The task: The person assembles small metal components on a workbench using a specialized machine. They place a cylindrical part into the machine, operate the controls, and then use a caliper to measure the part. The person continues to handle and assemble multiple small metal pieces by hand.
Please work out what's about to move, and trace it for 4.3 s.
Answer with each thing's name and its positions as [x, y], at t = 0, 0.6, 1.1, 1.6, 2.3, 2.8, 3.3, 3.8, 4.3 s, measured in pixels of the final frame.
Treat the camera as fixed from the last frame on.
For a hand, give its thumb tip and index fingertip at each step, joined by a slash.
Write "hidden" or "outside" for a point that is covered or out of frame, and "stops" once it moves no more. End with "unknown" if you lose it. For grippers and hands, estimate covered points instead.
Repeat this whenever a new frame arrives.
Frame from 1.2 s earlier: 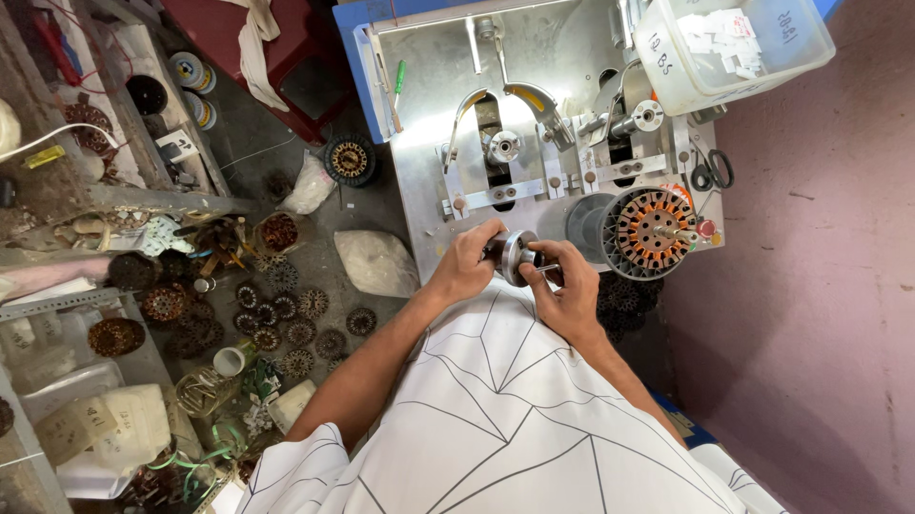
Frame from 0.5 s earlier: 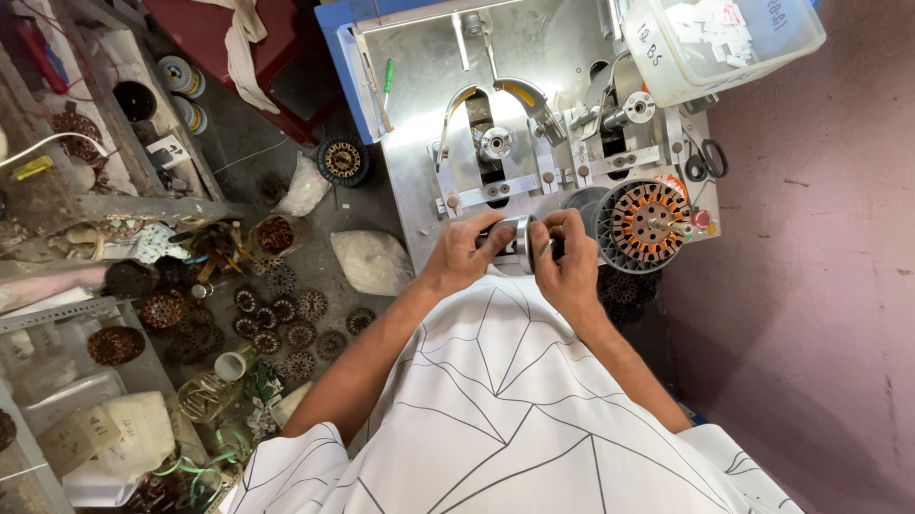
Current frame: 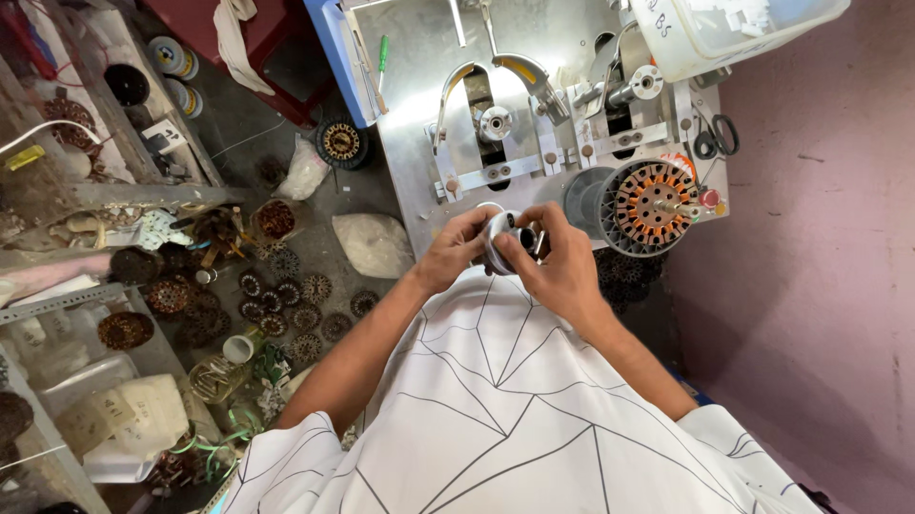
round steel fixture with hub: [505, 243] [500, 260] [504, 257] [503, 282] [512, 285] [498, 254] [485, 215] [483, 213] [485, 260]
small hex key: [538, 243] [517, 243] [521, 244] hidden hidden [563, 237] [519, 241] [521, 232] [500, 291]
left hand: [494, 232]/[507, 229] [484, 248]/[505, 230] [492, 243]/[508, 228] [493, 262]/[511, 252] [507, 267]/[526, 259] [484, 241]/[505, 225] [461, 207]/[472, 187] [461, 211]/[461, 186] [477, 240]/[491, 218]
right hand: [507, 239]/[526, 223] [532, 249]/[517, 228] [534, 249]/[520, 225] [540, 276]/[518, 253] [557, 271]/[532, 257] [570, 241]/[558, 227] [531, 252]/[518, 233] [533, 247]/[519, 228] [517, 298]/[495, 278]

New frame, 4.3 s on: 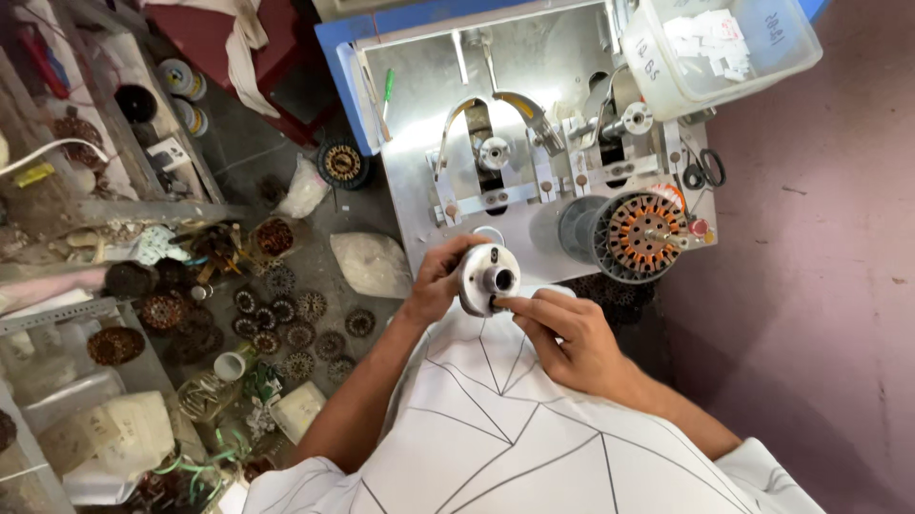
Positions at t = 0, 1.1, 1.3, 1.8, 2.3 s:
round steel fixture with hub: [488, 278] [534, 244] [543, 238] [536, 242] [535, 232]
left hand: [481, 259]/[494, 238] [485, 225]/[493, 233] [510, 262]/[499, 220] [541, 272]/[542, 215] [499, 248]/[498, 215]
right hand: [521, 313]/[500, 294] [548, 245]/[563, 233] [549, 234]/[564, 227] [532, 242]/[549, 231] [528, 235]/[544, 224]

